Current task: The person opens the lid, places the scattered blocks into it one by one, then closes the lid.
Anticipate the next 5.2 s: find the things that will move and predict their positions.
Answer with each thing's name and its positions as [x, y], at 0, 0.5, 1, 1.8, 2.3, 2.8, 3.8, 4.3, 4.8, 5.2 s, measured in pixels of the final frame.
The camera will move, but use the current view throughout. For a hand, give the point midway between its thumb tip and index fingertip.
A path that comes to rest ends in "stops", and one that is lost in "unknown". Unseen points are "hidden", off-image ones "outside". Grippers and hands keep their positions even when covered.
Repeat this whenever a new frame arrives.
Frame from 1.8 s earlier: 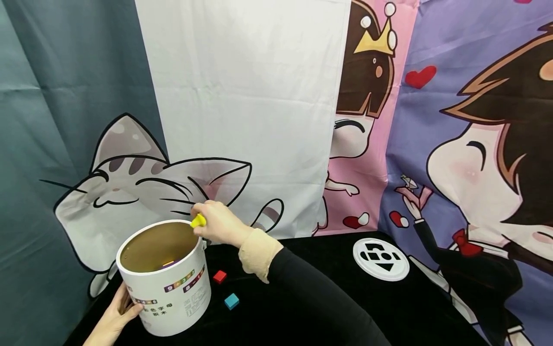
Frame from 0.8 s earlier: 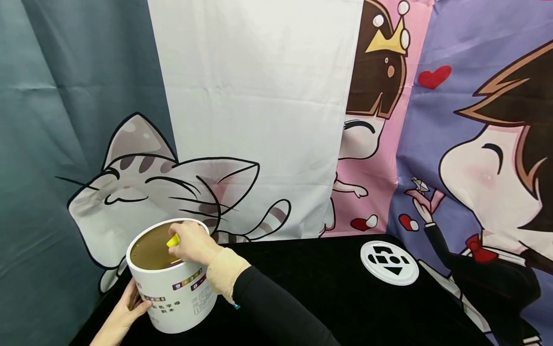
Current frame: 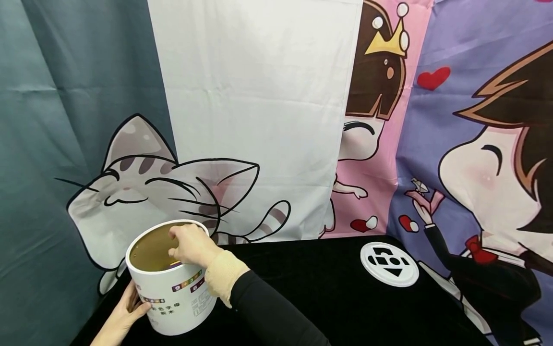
teal block: [237, 304] [237, 304] [237, 304] [237, 304] hidden hidden [243, 238] [216, 229] [183, 233] [159, 247]
right hand: [167, 247] [174, 236] [210, 224] [226, 291] [229, 308] [233, 310] [237, 245] [212, 234] [176, 237] [154, 255]

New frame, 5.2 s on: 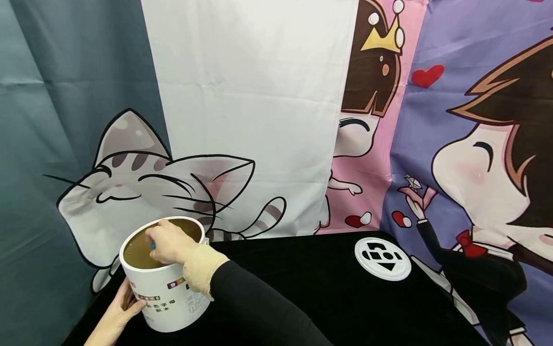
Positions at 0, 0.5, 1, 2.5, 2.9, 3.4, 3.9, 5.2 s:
red block: [222, 274] [222, 274] [222, 274] [222, 274] hidden hidden hidden [175, 240]
right hand: [149, 253] [145, 267] [136, 255] [218, 261] [216, 280] [228, 277] [239, 254] [174, 245]

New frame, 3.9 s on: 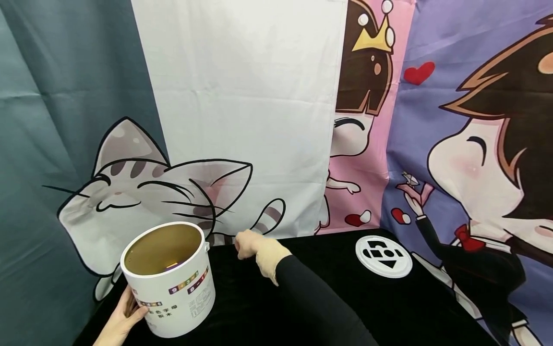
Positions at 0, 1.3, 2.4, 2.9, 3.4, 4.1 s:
red block: hidden [175, 244] [161, 254] hidden hidden hidden
right hand: [239, 256] [174, 250] [157, 261] [149, 252] [158, 240] [253, 206]

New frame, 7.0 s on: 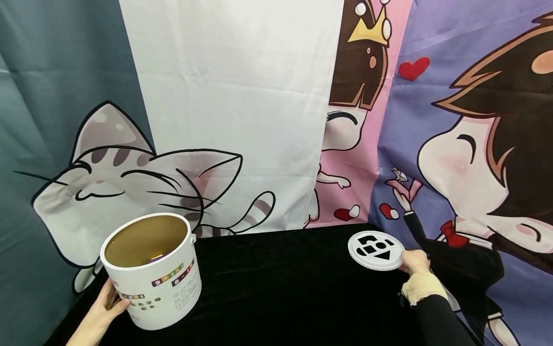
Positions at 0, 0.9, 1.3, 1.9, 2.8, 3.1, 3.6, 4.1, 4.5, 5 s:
white shape-sorter lid: [377, 250] [364, 241] [355, 235] [285, 225] [178, 218] [149, 229] [140, 239] stops
right hand: [406, 259] [381, 232] [356, 225] [280, 225] [173, 241] [146, 255] [141, 268] [141, 271] [138, 266] [156, 237]

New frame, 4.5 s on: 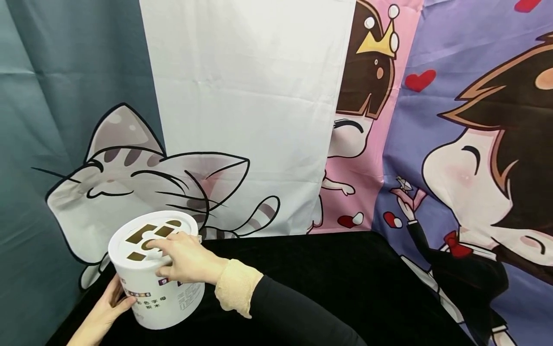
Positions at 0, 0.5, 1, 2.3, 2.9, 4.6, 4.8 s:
left hand: [126, 279] [122, 278] [92, 242] [126, 227] [124, 226] [109, 262] [112, 261]
right hand: [147, 263] [166, 236] [173, 222] [174, 224] [176, 220] [198, 245] [201, 244]

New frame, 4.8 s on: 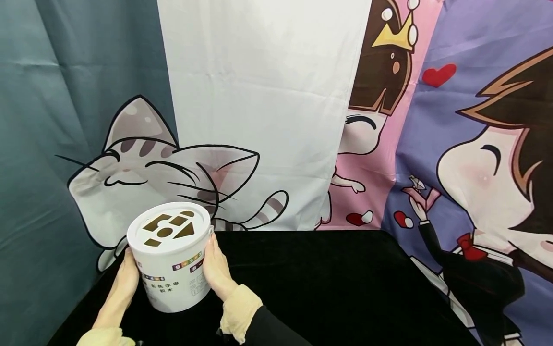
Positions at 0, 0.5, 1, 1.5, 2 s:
white shape-sorter lid: [168, 227] [202, 216] [247, 211] [268, 212] hidden
white toy bucket: [172, 259] [205, 247] [249, 240] [269, 241] hidden
left hand: [126, 248] [169, 239] [215, 229] [235, 228] unknown
right hand: [210, 235] [241, 223] [280, 219] [300, 220] unknown

